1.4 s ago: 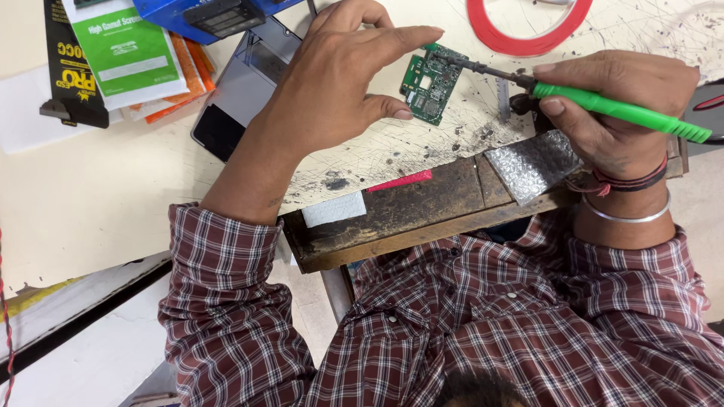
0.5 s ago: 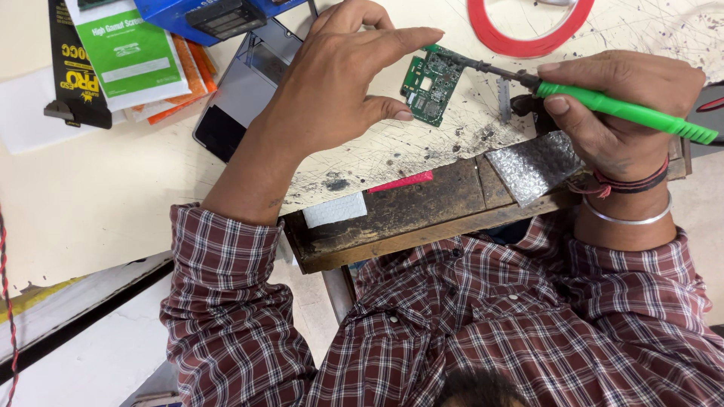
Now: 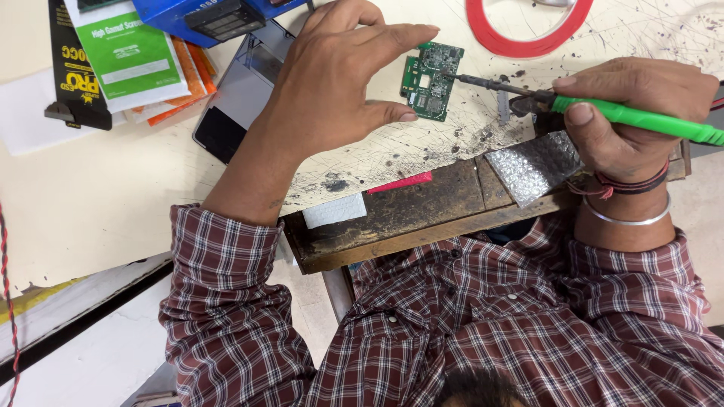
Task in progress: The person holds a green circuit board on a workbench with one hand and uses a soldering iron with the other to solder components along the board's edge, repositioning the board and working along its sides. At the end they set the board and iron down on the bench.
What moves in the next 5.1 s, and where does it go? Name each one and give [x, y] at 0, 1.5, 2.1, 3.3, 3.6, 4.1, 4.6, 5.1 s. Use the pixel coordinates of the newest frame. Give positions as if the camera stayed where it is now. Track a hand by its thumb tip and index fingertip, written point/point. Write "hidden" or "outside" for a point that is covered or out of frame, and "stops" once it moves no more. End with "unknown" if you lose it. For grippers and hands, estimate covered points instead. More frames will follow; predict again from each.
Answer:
green-handled soldering iron: [597, 110] [606, 96] [605, 98] [607, 96] stops
right hand: [574, 98]/[572, 83] [583, 84]/[578, 77] [588, 76]/[581, 73] [596, 85]/[583, 79] [592, 86]/[583, 80] [595, 84]/[586, 81] [595, 81]/[586, 76] [597, 90]/[586, 84]

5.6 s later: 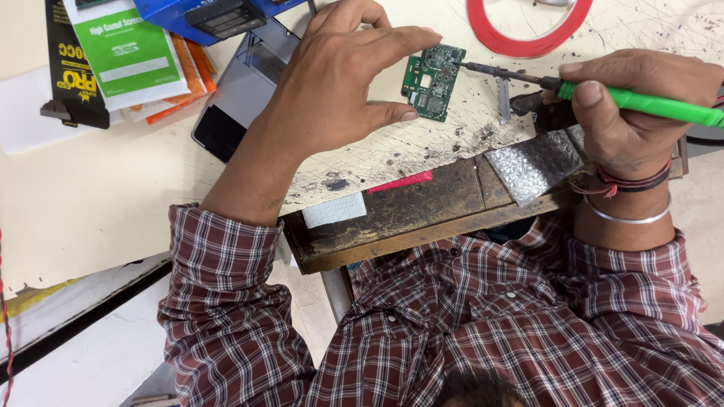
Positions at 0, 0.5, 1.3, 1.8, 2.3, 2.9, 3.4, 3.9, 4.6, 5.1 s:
green-handled soldering iron: [604, 96] [622, 89] [612, 90] stops
right hand: [591, 87]/[580, 81] [605, 83]/[589, 78] stops

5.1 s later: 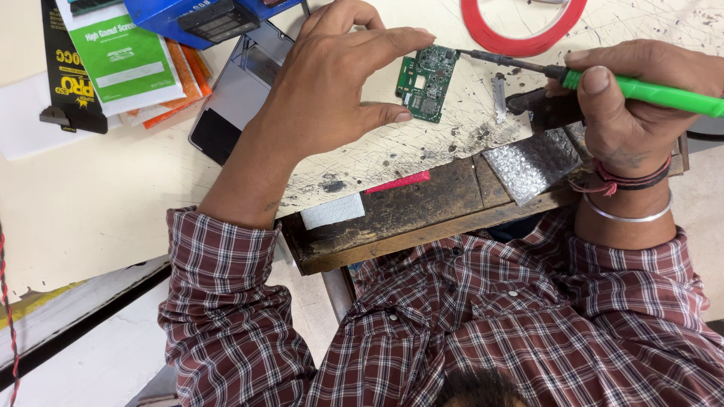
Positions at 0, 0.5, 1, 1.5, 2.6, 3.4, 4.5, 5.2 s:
green-handled soldering iron: [609, 87] [606, 87] [613, 84] [604, 91] [615, 118] stops
left hand: [409, 124]/[424, 43] [406, 123]/[423, 42] [404, 118]/[423, 38] [393, 114]/[411, 28] [401, 109]/[414, 49] [403, 105]/[412, 53] stops
right hand: [600, 79]/[585, 75] [599, 77]/[584, 73] [597, 78]/[582, 74] [590, 79]/[580, 76] [599, 115]/[586, 100] [596, 117]/[585, 101] [596, 112]/[583, 97] [602, 108]/[587, 95]

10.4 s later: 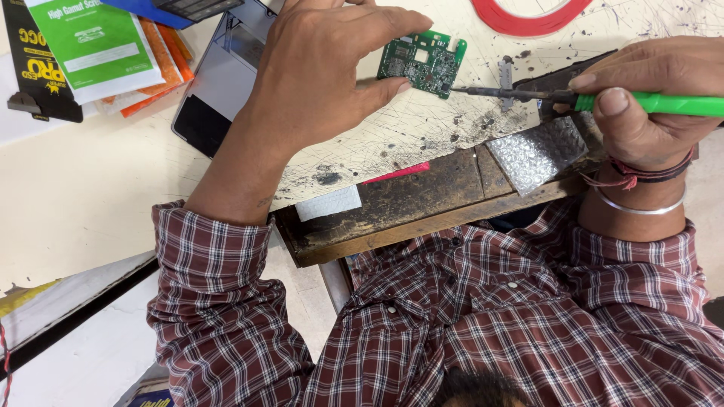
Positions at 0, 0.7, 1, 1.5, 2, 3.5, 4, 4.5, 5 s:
green-handled soldering iron: [621, 103] [621, 104] [623, 101] [624, 100] [623, 103] [634, 93] stops
right hand: [608, 95]/[594, 80] [604, 94]/[590, 79] [606, 91]/[591, 80] [611, 89]/[595, 79] [609, 92]/[594, 79] [627, 81]/[613, 79] stops

